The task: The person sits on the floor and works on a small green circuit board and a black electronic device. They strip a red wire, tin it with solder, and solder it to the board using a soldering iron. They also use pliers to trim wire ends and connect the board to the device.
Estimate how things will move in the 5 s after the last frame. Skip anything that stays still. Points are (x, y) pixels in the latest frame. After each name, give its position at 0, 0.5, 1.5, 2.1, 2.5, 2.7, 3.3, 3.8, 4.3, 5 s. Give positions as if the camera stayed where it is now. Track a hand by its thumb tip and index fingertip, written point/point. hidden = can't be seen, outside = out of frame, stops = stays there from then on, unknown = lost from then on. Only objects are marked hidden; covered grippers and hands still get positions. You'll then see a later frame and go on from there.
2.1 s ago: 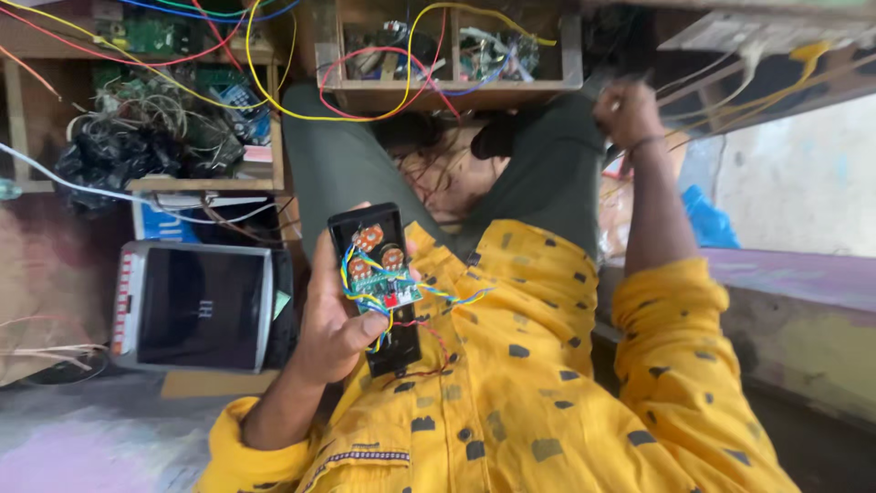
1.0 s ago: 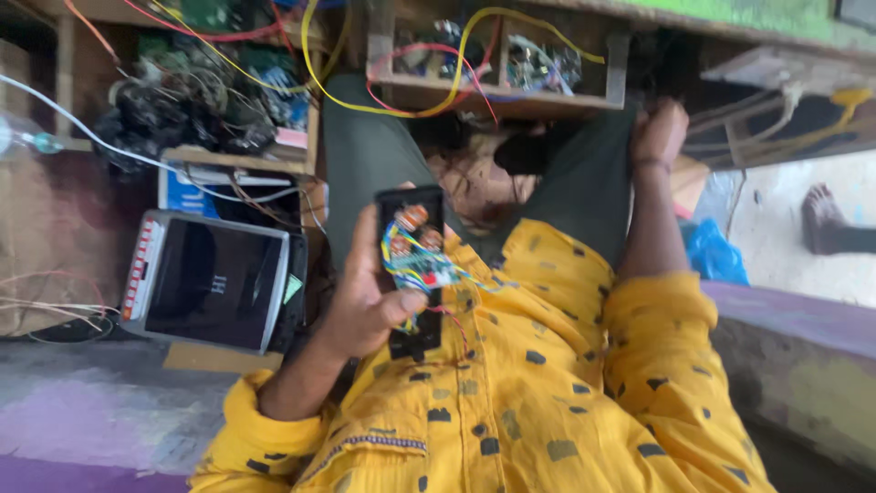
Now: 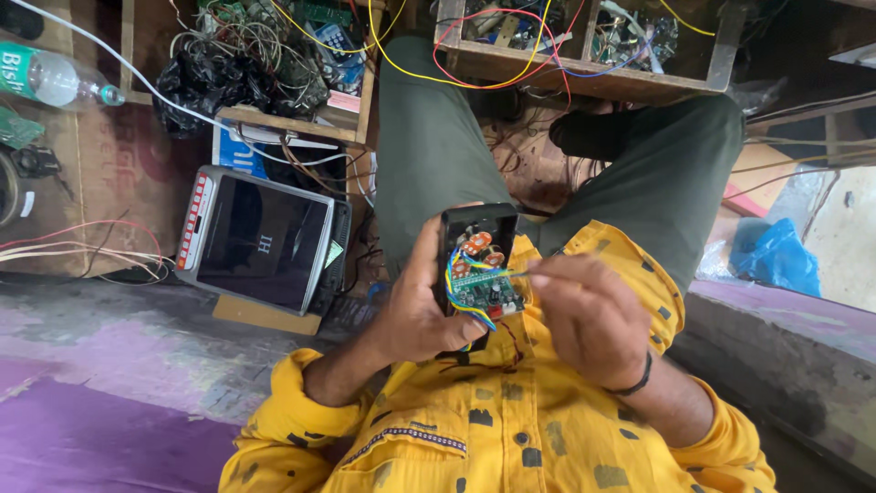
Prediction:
black device panel with circuit board and wires: (478, 278) (654, 201) (555, 203) (571, 199) (574, 165) (575, 167) (580, 180) (576, 210) (572, 193) (571, 203)
left hand: (488, 328)/(477, 211) (668, 226)/(629, 153) (566, 226)/(546, 158) (580, 224)/(560, 159) (581, 184)/(557, 127) (582, 184)/(560, 128) (590, 198)/(566, 137) (584, 229)/(563, 168) (581, 212)/(562, 152) (579, 220)/(558, 161)
right hand: (539, 282)/(535, 276) (674, 220)/(693, 186) (586, 213)/(586, 193) (599, 207)/(601, 189) (600, 171)/(603, 150) (602, 173)/(605, 153) (605, 186)/(608, 167) (602, 214)/(606, 195) (599, 199)/(602, 181) (596, 207)/(600, 188)

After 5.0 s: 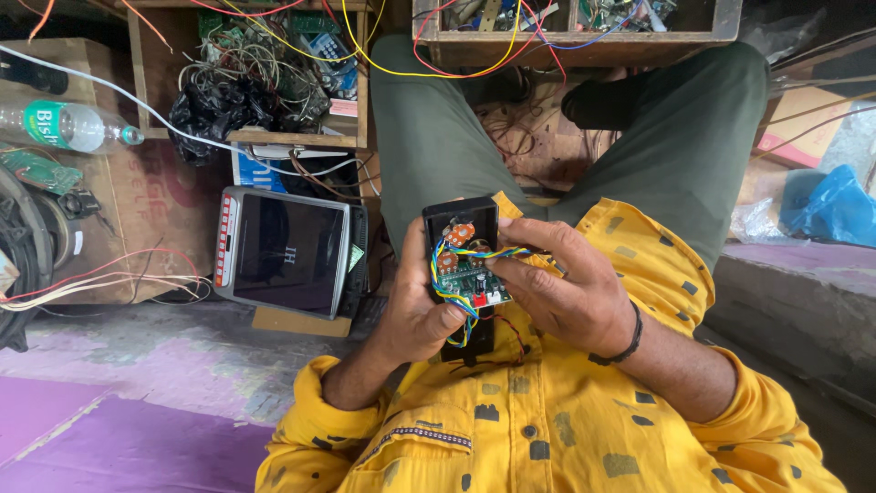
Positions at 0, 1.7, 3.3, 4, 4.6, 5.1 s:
black device panel with circuit board and wires: (463, 274) (485, 107) hidden outside hidden hidden
thin red wire: (471, 74) (471, 74) (471, 74) (319, 90) (306, 213) (445, 193)
left hand: (458, 309)/(457, 211) (517, 111)/(494, 75) (251, 364)/(229, 349) (228, 106)/(231, 104) outside/(11, 34) (291, 112)/(252, 47)
right hand: (503, 274)/(495, 257) (525, 89)/(529, 63) outside outside (477, 364)/(450, 347) (469, 248)/(461, 241)

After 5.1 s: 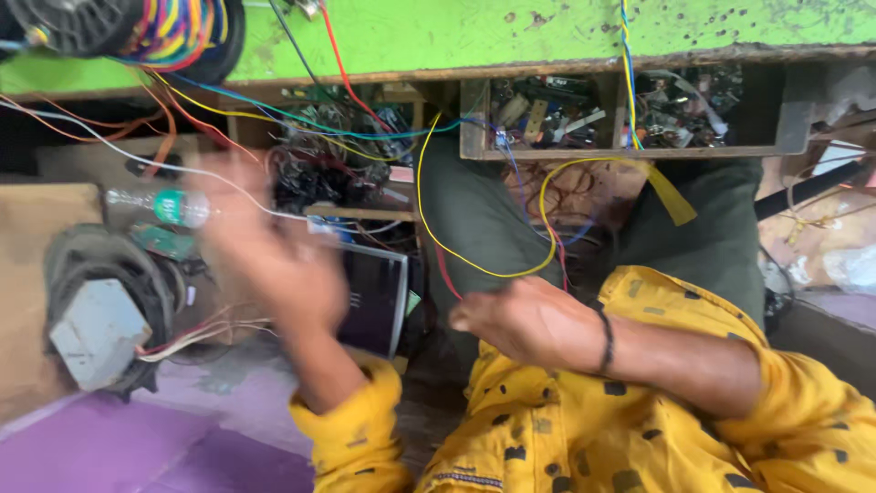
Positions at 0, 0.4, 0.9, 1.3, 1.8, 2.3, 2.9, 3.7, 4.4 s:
thin red wire: (449, 281) (516, 301) (490, 336) (553, 348) (598, 319) (597, 344) (581, 283) (458, 253) (572, 257)
left hand: (300, 215)/(258, 169) (520, 336)/(515, 306) (370, 332)/(367, 337) (251, 300)/(237, 317) (308, 348)/(335, 369) (483, 336)/(481, 340) (473, 202)/(450, 193) (77, 241)/(130, 252) (33, 269)/(65, 256)
right hand: (480, 325)/(473, 317) (580, 270)/(575, 259) (703, 315)/(686, 311) (868, 336)/(838, 304) (807, 332)/(785, 312) (846, 359)/(816, 329) outside (481, 264)/(489, 242) (615, 272)/(610, 267)

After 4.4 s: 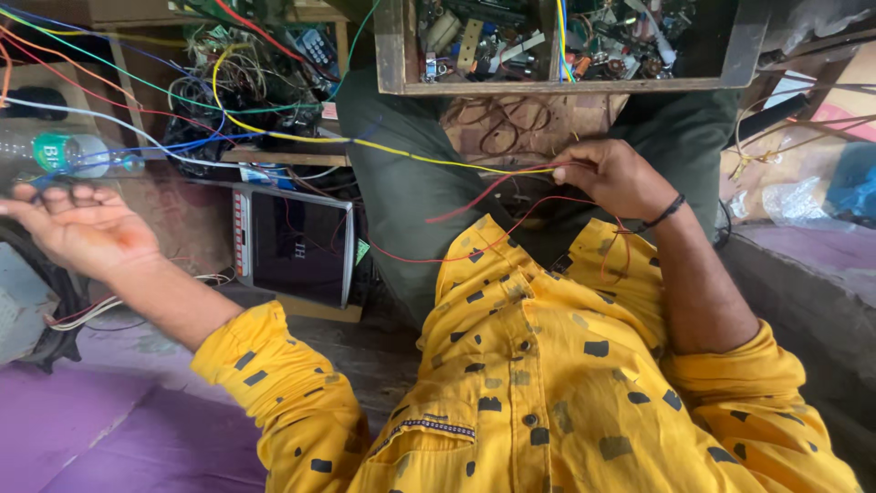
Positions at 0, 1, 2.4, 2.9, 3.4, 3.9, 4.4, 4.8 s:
thin red wire: (527, 174) (436, 285) (510, 210) (596, 149) (603, 151) (604, 135) (620, 138) (628, 118)
left hand: outside/(5, 187) (375, 265)/(378, 205) (477, 148)/(513, 129) (585, 146)/(591, 132) (595, 158)/(607, 142) (593, 150)/(604, 136) (610, 159)/(627, 128) (606, 143)/(617, 112)
right hand: (560, 178)/(556, 174) (464, 279)/(452, 258) (502, 280)/(500, 267) (570, 156)/(564, 148) (564, 230)/(563, 191) (662, 119)/(671, 104) (655, 120)/(652, 91) (676, 107)/(683, 95)

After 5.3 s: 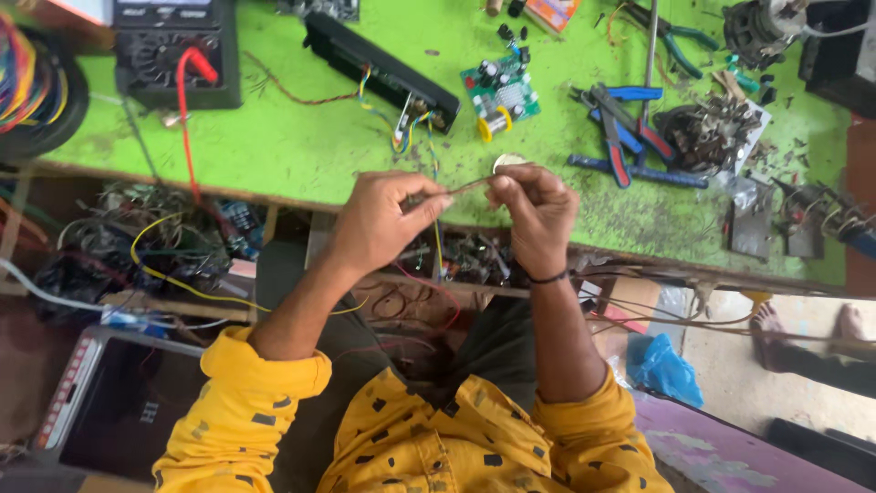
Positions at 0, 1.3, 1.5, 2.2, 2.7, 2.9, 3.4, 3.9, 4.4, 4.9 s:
thin red wire: (458, 189) (448, 160) (455, 157) (459, 228) (470, 230) (450, 218) (451, 157) (454, 172) (437, 137) (446, 137)
left hand: (447, 204)/(444, 199) (453, 170)/(449, 157) (452, 169)/(449, 160) (452, 237)/(453, 231) (453, 250)/(452, 233) (442, 232)/(448, 213) (444, 174)/(446, 173) (441, 181)/(444, 181) (419, 152)/(426, 145) (429, 146)/(433, 147)
right hand: (504, 181)/(503, 176) (405, 342)/(414, 345) (418, 346)/(426, 348) (425, 347)/(431, 345) (420, 322)/(424, 314) (422, 338)/(424, 324) (589, 261)/(580, 278) (490, 160)/(487, 150) (471, 152)/(494, 123) (481, 162)/(504, 135)

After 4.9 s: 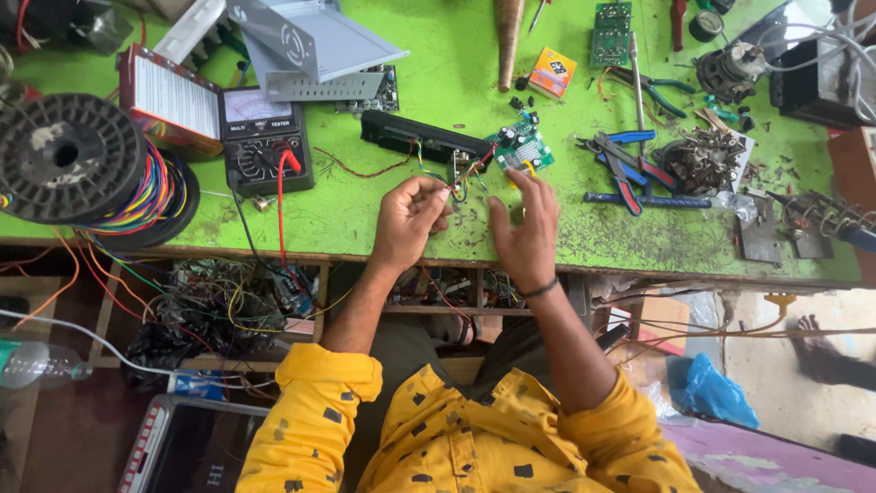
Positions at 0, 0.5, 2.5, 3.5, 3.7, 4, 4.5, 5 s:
thin red wire: (457, 183) (458, 202) (466, 194) (474, 228) (480, 228) (476, 228) (466, 245) (389, 282)
blue-handled wire cutter: (621, 148) (621, 148) (553, 324) (502, 251) (504, 250) (501, 250) (551, 250) (627, 107)
left hand: (443, 193)/(447, 193) (446, 216)/(452, 207) (455, 207)/(465, 202) (470, 242)/(493, 206) (472, 249)/(497, 210) (474, 247)/(500, 207) (455, 273)/(478, 234) (366, 250)/(366, 234)
right hand: (493, 201)/(510, 175) (477, 182)/(473, 190) (588, 297)/(561, 283) (509, 268)/(486, 230) (506, 267)/(484, 230) (503, 269)/(482, 234) (541, 254)/(543, 221) (613, 112)/(639, 86)

